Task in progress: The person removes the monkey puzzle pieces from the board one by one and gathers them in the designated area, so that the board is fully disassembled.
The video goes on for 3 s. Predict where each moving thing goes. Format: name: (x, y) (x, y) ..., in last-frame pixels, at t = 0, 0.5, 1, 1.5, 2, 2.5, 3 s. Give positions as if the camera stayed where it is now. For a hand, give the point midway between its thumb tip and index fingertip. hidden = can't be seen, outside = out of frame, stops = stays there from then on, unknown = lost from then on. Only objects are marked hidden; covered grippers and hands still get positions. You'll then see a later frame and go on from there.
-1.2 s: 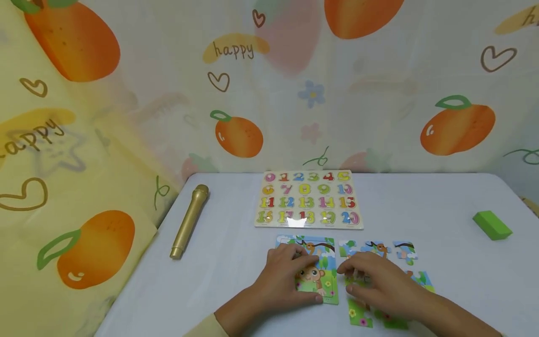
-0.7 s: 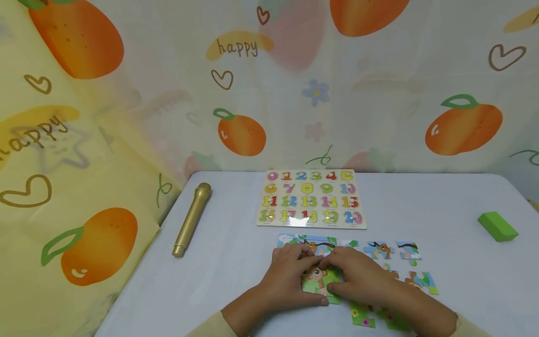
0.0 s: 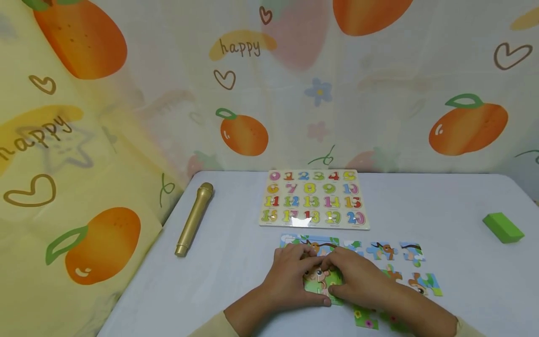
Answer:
green and brown monkey jigsaw piece: (332, 286) (332, 283) (335, 285) (355, 285) (385, 295) (415, 308) (439, 323)
right hand: (319, 281) (319, 284) (323, 278) (343, 279) (373, 289) (406, 302) (428, 318)

